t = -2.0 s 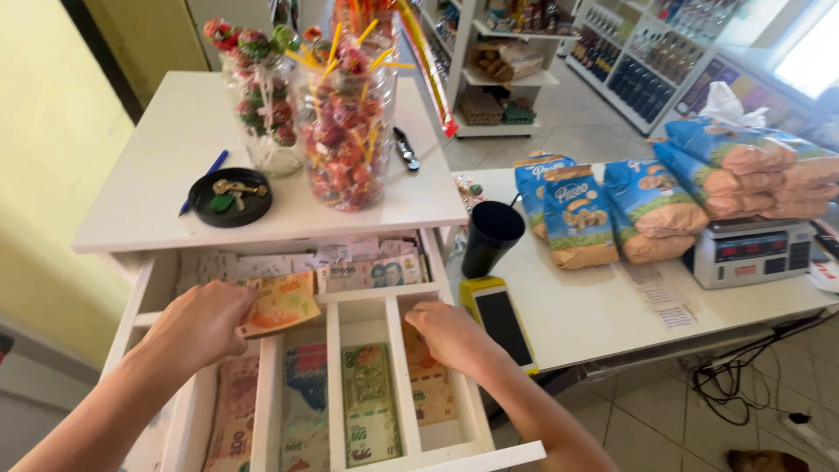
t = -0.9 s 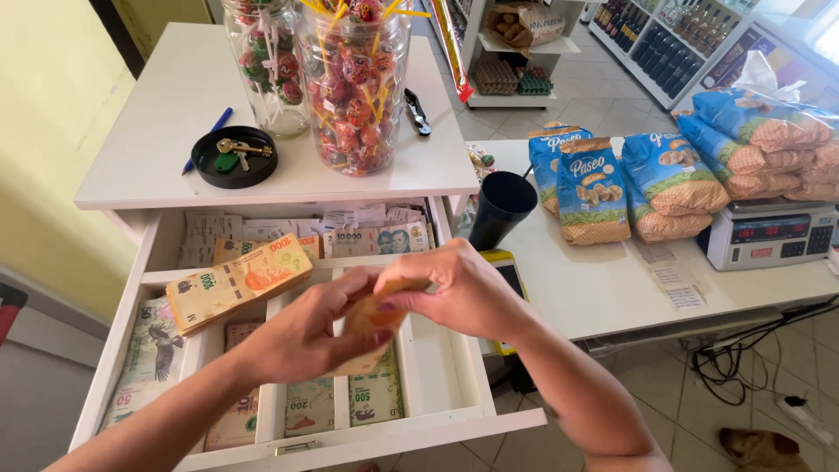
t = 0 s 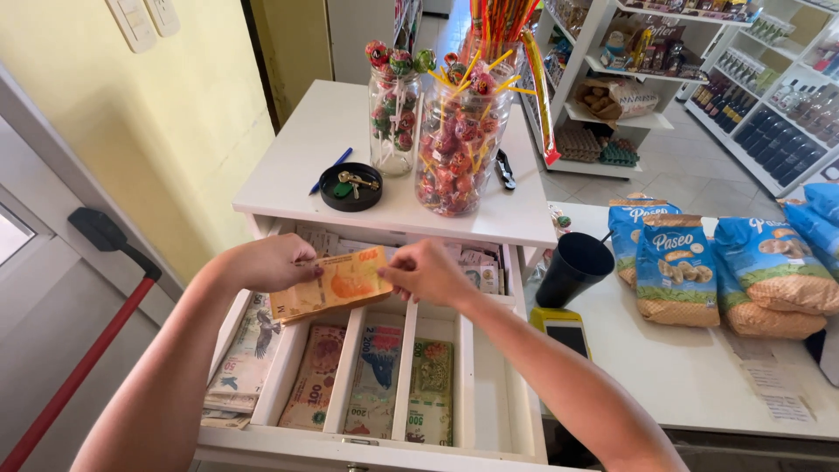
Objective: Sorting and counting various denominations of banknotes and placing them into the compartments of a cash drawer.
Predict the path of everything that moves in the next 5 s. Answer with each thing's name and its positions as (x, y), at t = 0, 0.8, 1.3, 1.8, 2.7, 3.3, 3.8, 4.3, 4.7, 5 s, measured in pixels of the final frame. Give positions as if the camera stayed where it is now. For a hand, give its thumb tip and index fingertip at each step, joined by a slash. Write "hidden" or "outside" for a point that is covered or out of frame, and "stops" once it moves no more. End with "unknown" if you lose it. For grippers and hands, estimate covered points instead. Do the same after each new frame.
thick stack of orange 1000-peso banknotes: (332, 285) (372, 281) (448, 288) (447, 291) (444, 306) (459, 378) (445, 388) (432, 395) (419, 403) (419, 403)
bundle of orange 1000-peso banknotes: (353, 268) (353, 268) (353, 268) (353, 268) (353, 268) (353, 268) (353, 268) (360, 279) (362, 273) (380, 294)
left hand: (322, 270)/(301, 284) (351, 300)/(351, 273) (411, 289)/(422, 254) (418, 300)/(421, 270) (433, 315)/(430, 323) (447, 399)/(454, 400) (415, 357)/(419, 362) (343, 282)/(354, 270) (349, 269)/(350, 263) (370, 280)/(373, 280)
right hand: (385, 276)/(389, 284) (390, 285)/(389, 256) (476, 307)/(483, 272) (469, 317)/(475, 270) (448, 308)/(448, 267) (471, 364)/(464, 355) (459, 398)/(450, 381) unknown

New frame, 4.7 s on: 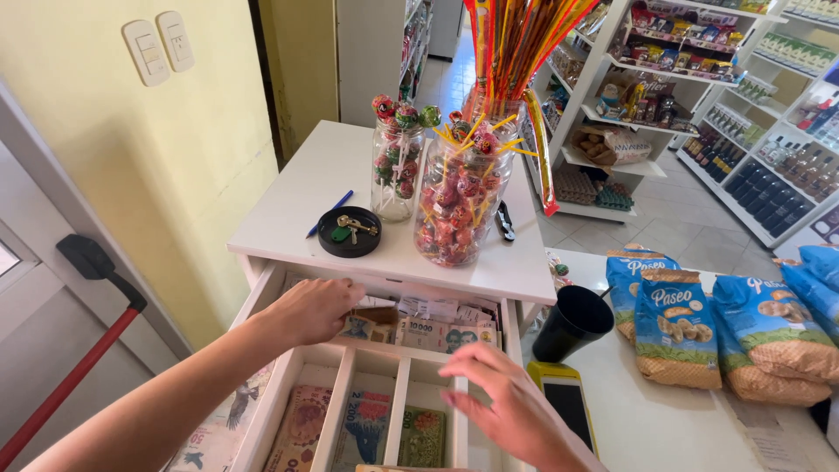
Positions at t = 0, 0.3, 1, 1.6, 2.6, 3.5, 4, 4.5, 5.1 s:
bundle of orange 1000-peso banknotes: (357, 321) (371, 359) (374, 442) (352, 409) (331, 387) (374, 381) (388, 386) (392, 378) (391, 378)
thin rubber band: hidden hidden hidden (462, 365) (494, 350) hidden hidden hidden hidden
left hand: (343, 317)/(344, 310) (364, 336)/(368, 338) (362, 430)/(378, 407) (371, 410)/(385, 417) (345, 395)/(364, 385) (389, 391)/(388, 384) (388, 361)/(403, 362) (392, 354)/(405, 350) (380, 334)/(401, 349)
right hand: (443, 396)/(441, 375) (393, 350)/(379, 336) (391, 433)/(401, 434) (454, 380)/(453, 381) (482, 341)/(473, 340) (399, 389)/(417, 332) (410, 373)/(405, 356) (428, 366)/(425, 355) (429, 368)/(436, 358)

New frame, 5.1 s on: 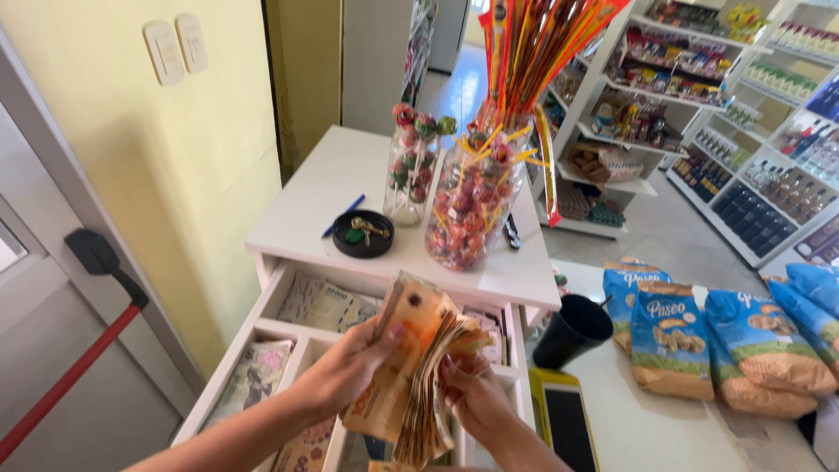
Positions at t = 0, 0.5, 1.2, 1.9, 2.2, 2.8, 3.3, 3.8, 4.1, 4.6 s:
bundle of orange 1000-peso banknotes: (413, 370) (415, 370) (426, 375) (441, 387) (444, 386) (450, 394) (448, 388) (434, 381) (441, 365) (422, 385)
stack of gray-pink 2000-peso banknotes: hidden (397, 311) (395, 359) (407, 359) (411, 358) (418, 379) (427, 356) (419, 334) (424, 328) (425, 355)
left hand: (401, 329)/(419, 345) (413, 342)/(421, 333) (422, 345)/(434, 347) (411, 349)/(401, 273) (433, 358)/(436, 345) (423, 359)/(425, 315) (448, 396)/(443, 379) (409, 365)/(415, 367) (426, 382)/(423, 351) (387, 396)/(419, 370)
right hand: (438, 368)/(445, 358) (433, 364)/(428, 347) (443, 369)/(448, 356) (443, 375)/(456, 363) (443, 371)/(443, 356) (450, 381)/(436, 356) (445, 376)/(440, 365) (435, 361)/(436, 349) (439, 358)/(442, 337) (428, 398)/(421, 372)

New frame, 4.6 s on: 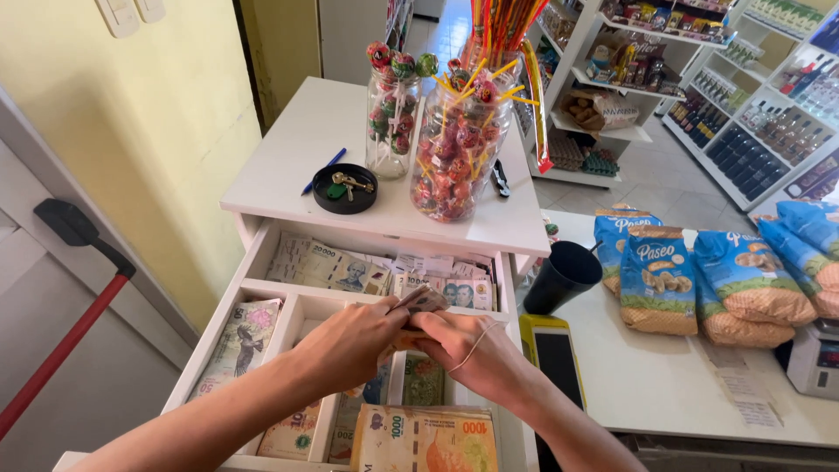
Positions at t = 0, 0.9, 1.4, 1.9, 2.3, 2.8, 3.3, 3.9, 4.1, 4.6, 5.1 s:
thick stack of orange 1000-peso banknotes: (425, 439) (425, 439) (425, 439) (422, 442) (394, 441) (419, 323) (468, 323) (461, 291) (453, 294) (455, 279) (447, 284)
bundle of orange 1000-peso banknotes: (409, 334) (423, 409) (433, 405) (430, 438) hidden hidden hidden hidden hidden hidden hidden
stack of gray-pink 2000-peso banknotes: (412, 305) (387, 297) (355, 306) (360, 340) (372, 355) (445, 294) hidden hidden hidden hidden hidden
thin rubber band: (468, 353) (516, 404) (519, 378) (461, 401) (470, 402) (480, 347) (493, 346) (506, 346) (499, 341) (494, 340) (494, 333)
left hand: (376, 346)/(407, 320) (405, 322)/(378, 332) (372, 287)/(339, 323) (389, 312)/(353, 343) (402, 321)/(383, 359) (427, 335)/(441, 314) (398, 348)/(443, 312) (410, 306)/(426, 261) (412, 319)/(414, 276) (411, 311)/(424, 267) (421, 315)/(421, 284)
right hand: (415, 346)/(407, 321) (449, 408)/(445, 386) (459, 397)/(446, 376) (426, 465)/(414, 412) (417, 439)/(422, 414) (426, 331)/(437, 311) (454, 343)/(460, 302) (481, 324)/(493, 274) (468, 319)/(472, 283) (468, 319)/(471, 273) (464, 318)/(467, 287)

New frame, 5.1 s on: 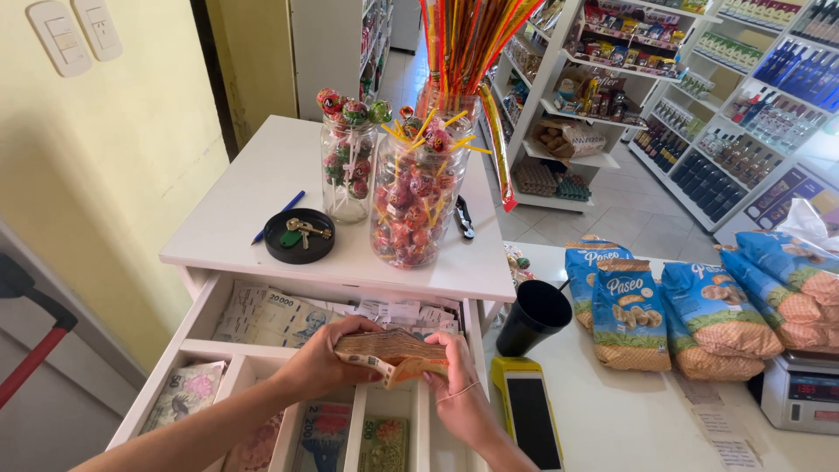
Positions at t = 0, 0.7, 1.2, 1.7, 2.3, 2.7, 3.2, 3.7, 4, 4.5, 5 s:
thick stack of orange 1000-peso banknotes: (392, 357) (346, 404) (347, 390) (382, 380) (406, 368) (399, 370) (401, 375) (405, 370) (398, 347) (401, 345) (374, 387)
thin rubber band: (458, 392) (457, 352) (460, 323) (466, 371) (471, 414) (466, 414) (462, 412) (474, 402) hidden hidden hidden
left hand: (379, 375)/(379, 340) (305, 450)/(356, 381) (330, 420)/(383, 396) (341, 401)/(364, 378) (382, 383)/(386, 328) (390, 394)/(379, 327) (404, 410)/(395, 344) (387, 378)/(393, 345) (382, 363)/(384, 335) (395, 369)/(369, 343) (365, 387)/(384, 383)
right hand: (426, 375)/(428, 342) (383, 387)/(373, 326) (385, 359)/(381, 300) (415, 388)/(406, 332) (436, 392)/(458, 330) (442, 395)/(443, 335) (424, 398)/(443, 346) (431, 386)/(442, 352) (442, 362)/(455, 326) (407, 315)/(407, 291) (388, 372)/(406, 367)

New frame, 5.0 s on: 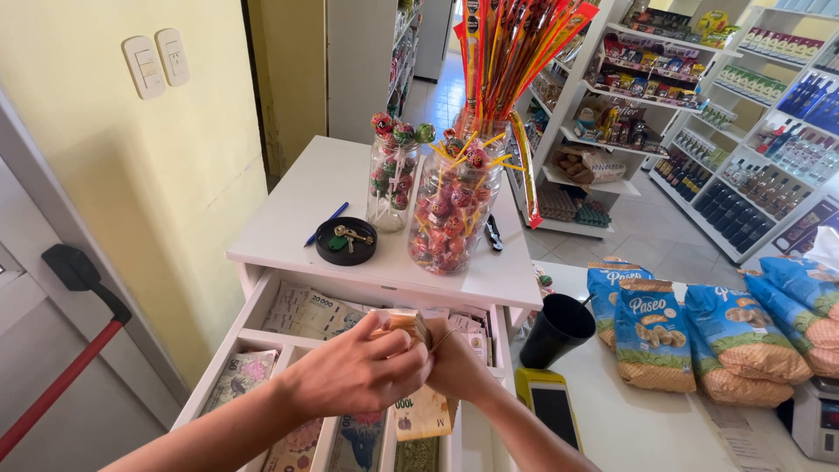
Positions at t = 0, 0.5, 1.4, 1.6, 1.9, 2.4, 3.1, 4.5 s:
thick stack of orange 1000-peso banknotes: (419, 367) (440, 404) (419, 353) (416, 354) (412, 341) (394, 310) (440, 392) (382, 383)
thin rubber band: hidden hidden hidden hidden hidden (520, 365) hidden (381, 366)
left hand: (414, 364)/(431, 361) (401, 388)/(349, 382) (415, 383)/(426, 357) (417, 385)/(428, 379) (405, 378)/(418, 364) (401, 323)/(411, 317) (415, 404)/(445, 362) (367, 381)/(368, 369)
right hand: (424, 364)/(442, 359) (417, 411)/(405, 395) (410, 338)/(397, 316) (409, 347)/(408, 333) (458, 367)/(464, 378) (519, 364)/(515, 322) (441, 370)/(445, 325) (409, 385)/(411, 368)

